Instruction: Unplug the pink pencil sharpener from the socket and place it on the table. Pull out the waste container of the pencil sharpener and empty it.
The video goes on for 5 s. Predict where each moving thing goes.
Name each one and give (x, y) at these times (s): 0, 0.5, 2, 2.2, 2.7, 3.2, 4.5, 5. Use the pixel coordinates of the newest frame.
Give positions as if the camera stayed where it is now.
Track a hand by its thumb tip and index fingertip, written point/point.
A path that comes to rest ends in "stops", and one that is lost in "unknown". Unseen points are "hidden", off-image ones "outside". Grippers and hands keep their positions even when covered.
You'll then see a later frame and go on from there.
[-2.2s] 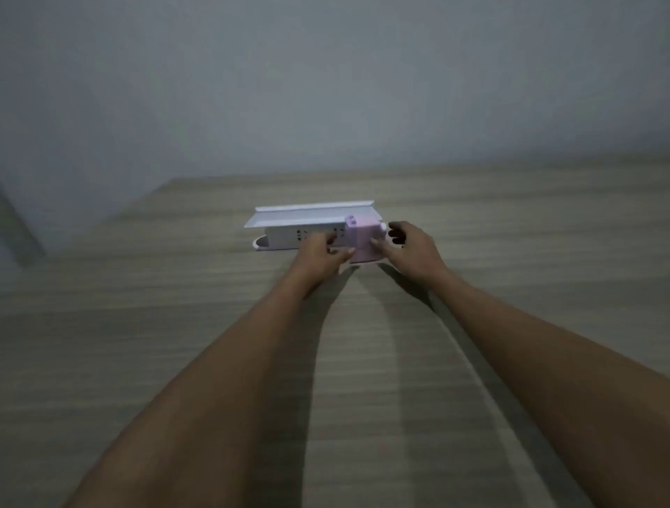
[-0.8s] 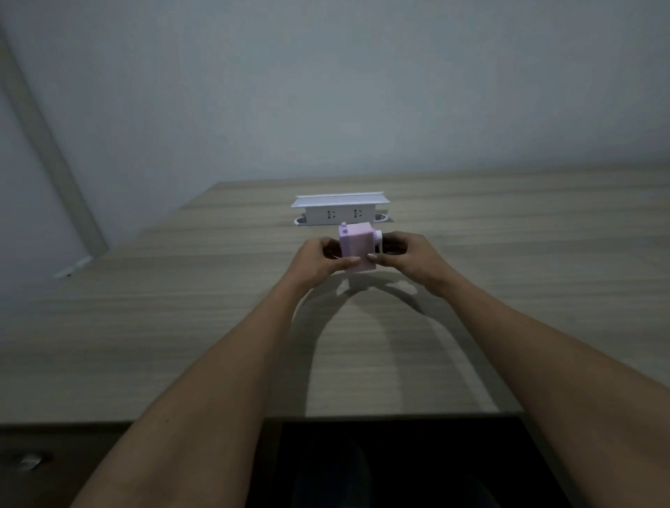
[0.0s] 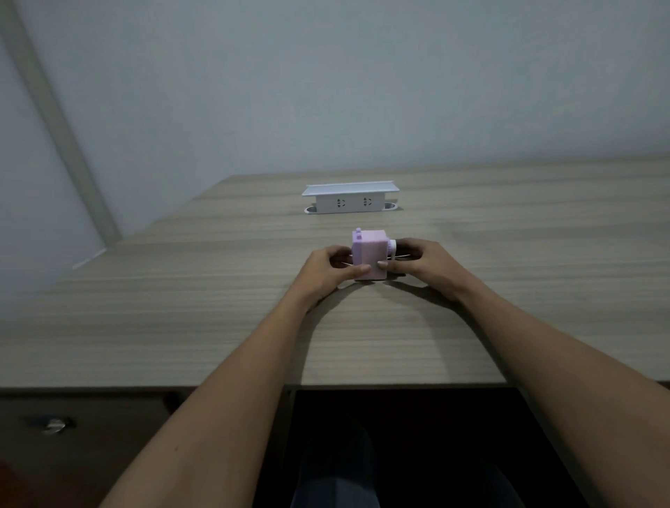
small pink waste container: hidden hidden (408, 201) (481, 190) outside outside outside outside
left hand: (368, 271)/(355, 256) (361, 278)/(355, 261) (400, 216)/(394, 194) (473, 207)/(465, 185) outside outside outside outside
right hand: (384, 267)/(381, 249) (384, 268)/(380, 254) (449, 210)/(446, 189) (511, 209)/(498, 186) outside outside outside unknown

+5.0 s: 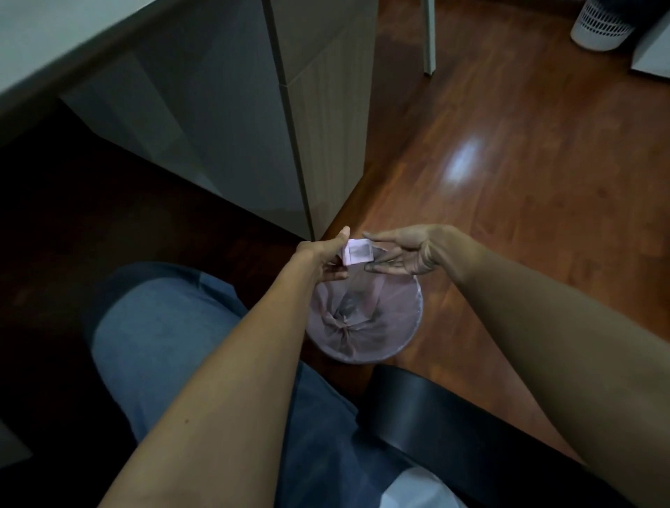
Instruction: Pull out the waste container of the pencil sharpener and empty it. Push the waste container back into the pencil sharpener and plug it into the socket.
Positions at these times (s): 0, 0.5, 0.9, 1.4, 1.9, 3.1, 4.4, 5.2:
small pink waste container: (358, 251) (352, 230) (351, 171) outside outside hidden hidden hidden
left hand: (353, 228)/(343, 251) (348, 245)/(336, 230) (348, 200)/(333, 167) outside outside unknown

